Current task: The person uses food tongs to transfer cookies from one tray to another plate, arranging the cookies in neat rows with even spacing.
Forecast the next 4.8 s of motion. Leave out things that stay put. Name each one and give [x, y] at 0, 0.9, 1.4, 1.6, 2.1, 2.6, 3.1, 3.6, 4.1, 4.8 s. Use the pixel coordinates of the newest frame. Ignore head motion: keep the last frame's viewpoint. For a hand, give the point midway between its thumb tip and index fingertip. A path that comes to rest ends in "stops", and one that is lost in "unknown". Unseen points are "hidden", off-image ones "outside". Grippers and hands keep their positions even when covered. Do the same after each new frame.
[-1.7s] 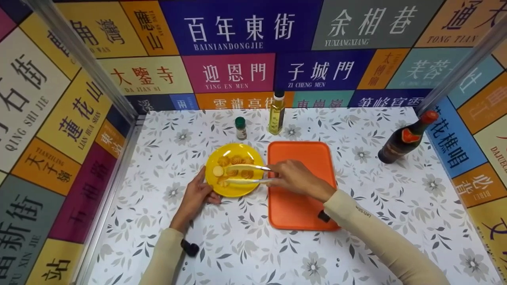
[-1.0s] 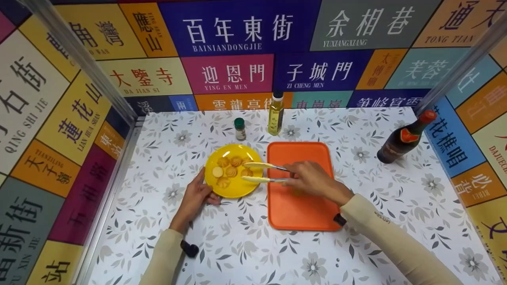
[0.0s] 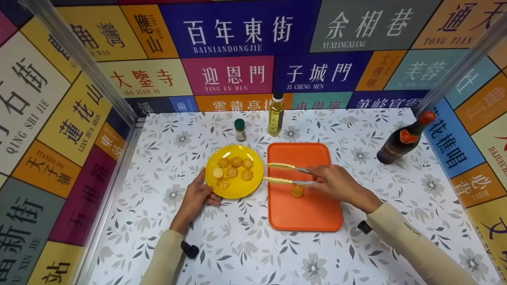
metal tongs with yellow tips: [292, 175] [307, 175] [311, 178] [313, 178] [317, 181] [320, 184] [322, 188] stops
right hand: [308, 176] [326, 178] [329, 180] [332, 181] [335, 183] [338, 185] [341, 188] stops

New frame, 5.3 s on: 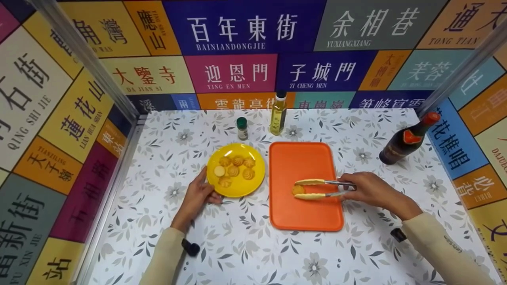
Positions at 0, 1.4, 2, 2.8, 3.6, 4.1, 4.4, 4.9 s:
metal tongs with yellow tips: [324, 188] [321, 184] [316, 182] [307, 177] [295, 178] [287, 178] [282, 178] [276, 178]
round golden cookie: [298, 190] [295, 184] [289, 181] [281, 178] [269, 180] [261, 181] [256, 182] [250, 183]
right hand: [342, 188] [339, 185] [334, 182] [325, 176] [313, 176] [305, 176] [298, 176] [291, 176]

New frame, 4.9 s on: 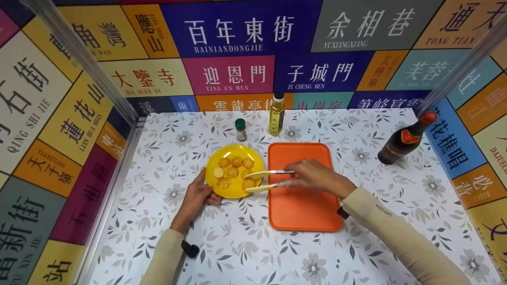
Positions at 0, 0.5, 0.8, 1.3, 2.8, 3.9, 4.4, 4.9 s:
metal tongs with yellow tips: [274, 179] [267, 178] [265, 178] [263, 177] [262, 177] [280, 171] [292, 166] [300, 162]
round golden cookie: [249, 184] [243, 183] [241, 183] stops
right hand: [290, 177] [283, 176] [281, 176] [278, 177] [278, 176] [297, 170] [309, 167] [318, 165]

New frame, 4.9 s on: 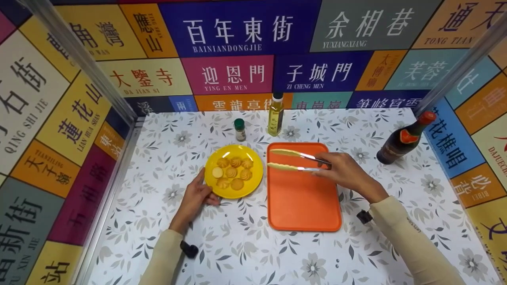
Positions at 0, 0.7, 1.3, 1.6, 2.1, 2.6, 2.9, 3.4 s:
metal tongs with yellow tips: [299, 162] [312, 158] [330, 156] [339, 155] [352, 156] [360, 161] [363, 165] [367, 170]
right hand: [317, 165] [330, 163] [345, 162] [354, 160] [364, 162] [372, 169] [374, 174] [377, 178]

